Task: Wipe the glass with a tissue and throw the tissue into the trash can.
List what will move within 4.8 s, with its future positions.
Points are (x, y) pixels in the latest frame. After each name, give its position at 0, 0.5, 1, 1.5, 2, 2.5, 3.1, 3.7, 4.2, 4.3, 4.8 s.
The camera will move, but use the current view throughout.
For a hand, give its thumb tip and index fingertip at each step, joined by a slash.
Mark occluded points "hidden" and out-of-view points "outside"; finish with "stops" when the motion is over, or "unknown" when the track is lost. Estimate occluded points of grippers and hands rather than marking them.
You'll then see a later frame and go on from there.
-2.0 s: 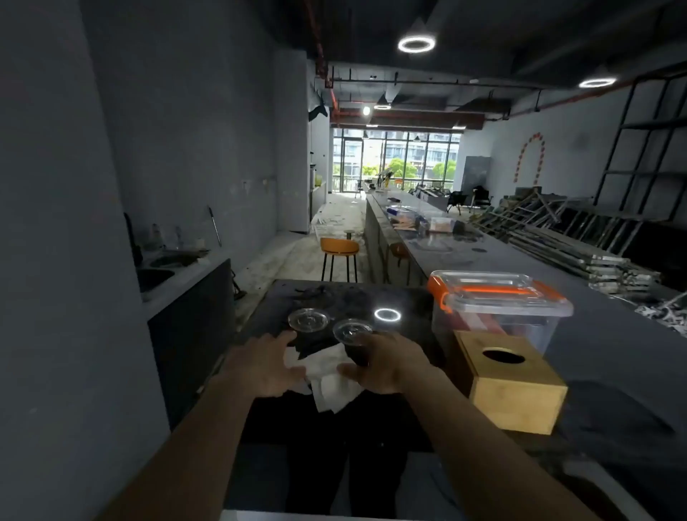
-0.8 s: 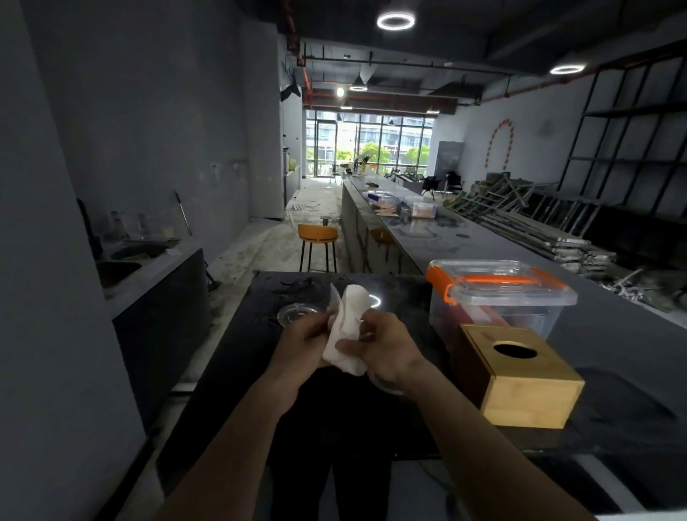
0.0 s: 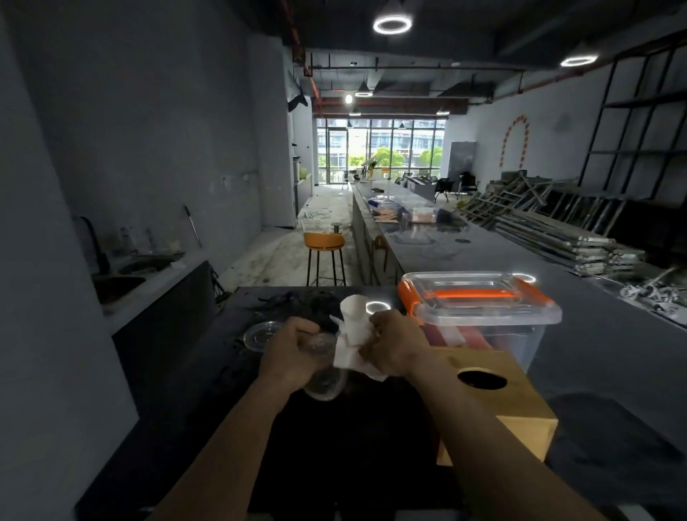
white tissue: (355, 337) (306, 314) (326, 341) (320, 341) (326, 347) (308, 367) (295, 335) (208, 368) outside outside outside
clear round plastic lid: (262, 335) (262, 335) (262, 335) (262, 335) (289, 338) (272, 355) (266, 348) (160, 360) outside outside outside
clear round plastic lid: (319, 347) (304, 344) (314, 359) (312, 352) (315, 362) (296, 380) (278, 351) (180, 405) hidden hidden hidden
clear round plastic lid: (324, 382) hidden hidden hidden hidden (276, 384) hidden hidden hidden hidden hidden
left hand: (329, 363)/(319, 334) (306, 336)/(307, 311) (309, 354)/(322, 319) (306, 343)/(305, 346) (295, 372)/(298, 322) (276, 341)/(275, 320) (273, 321)/(279, 308) (186, 372)/(167, 333) outside outside outside
right hand: (367, 349)/(364, 342) (303, 337)/(308, 326) (329, 351)/(328, 294) (324, 351)/(323, 318) (323, 353)/(328, 322) (298, 372)/(311, 346) (299, 340)/(304, 309) (209, 386)/(218, 326) outside outside outside

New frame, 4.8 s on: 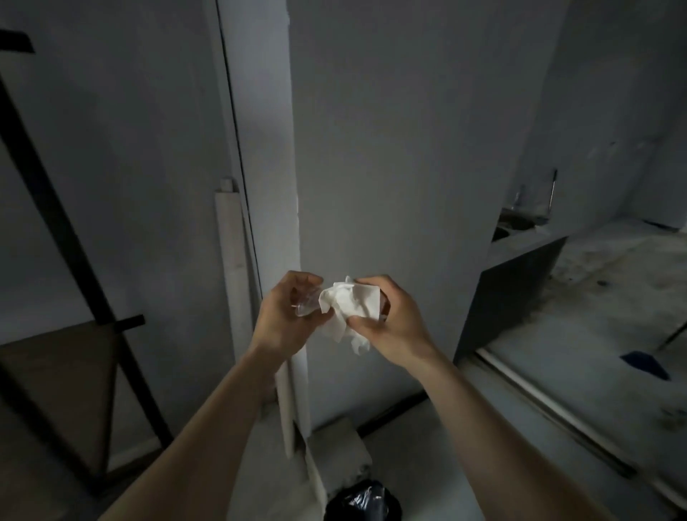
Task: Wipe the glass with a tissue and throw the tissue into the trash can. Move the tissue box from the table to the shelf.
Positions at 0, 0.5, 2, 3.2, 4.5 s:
white tissue: (350, 309) (370, 389) (357, 513) stops
clear round plastic lid: (307, 301) (341, 377) hidden hidden hidden
left hand: (332, 311)/(319, 284) (355, 386)/(348, 364) (351, 491)/(344, 479) (496, 485)/(481, 421) unknown
right hand: (349, 317)/(354, 284) (376, 389)/(377, 364) (369, 502)/(387, 495) outside/(558, 476) unknown

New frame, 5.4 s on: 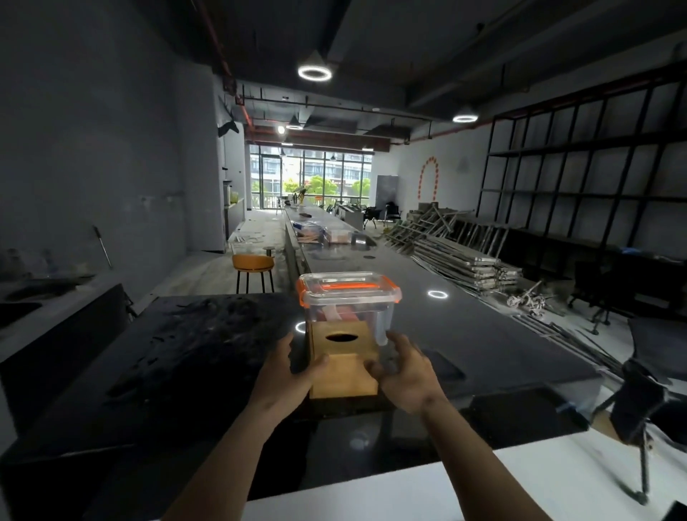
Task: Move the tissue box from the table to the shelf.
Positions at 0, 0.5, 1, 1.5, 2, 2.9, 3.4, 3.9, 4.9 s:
wooden tissue box: (342, 358) (343, 360) (296, 383) outside hidden hidden hidden hidden hidden
left hand: (329, 356)/(293, 329) (328, 350)/(323, 344) (273, 375)/(254, 361) unknown
right hand: (366, 361)/(386, 330) (359, 339)/(369, 341) (319, 352)/(324, 351) outside unknown

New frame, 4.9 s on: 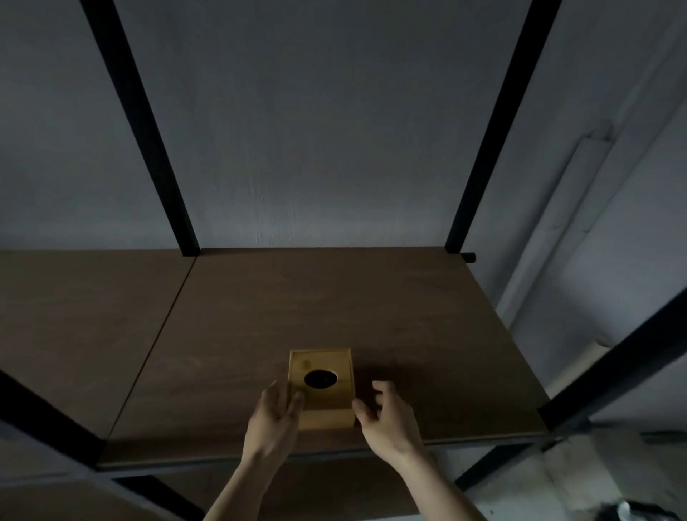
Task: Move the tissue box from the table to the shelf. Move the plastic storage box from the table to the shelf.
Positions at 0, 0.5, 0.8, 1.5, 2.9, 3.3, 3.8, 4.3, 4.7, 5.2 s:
left hand: (301, 392)/(281, 382) (382, 423)/(344, 382) outside/(543, 440) unknown
right hand: (354, 398)/(371, 378) (435, 441)/(451, 392) outside unknown

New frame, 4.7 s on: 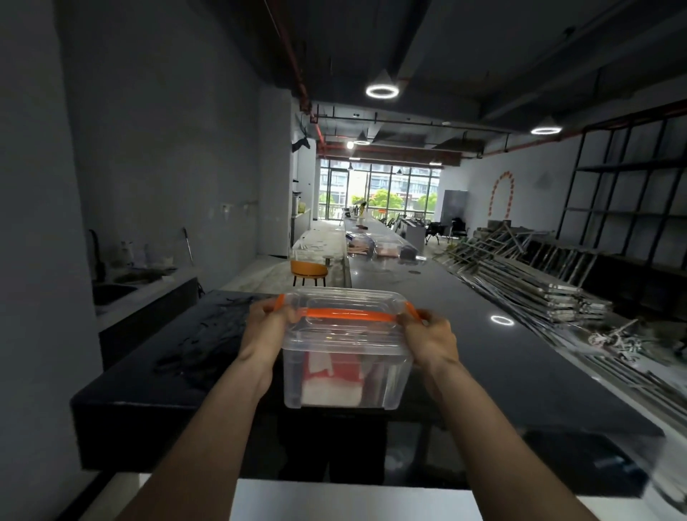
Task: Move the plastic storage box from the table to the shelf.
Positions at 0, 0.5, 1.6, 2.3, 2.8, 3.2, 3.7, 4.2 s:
clear plastic storage box with orange handle: (346, 347) (255, 447) hidden hidden hidden hidden hidden hidden
left hand: (299, 311)/(290, 303) (181, 387)/(186, 374) unknown
right hand: (397, 302)/(400, 315) (332, 390)/(340, 402) unknown

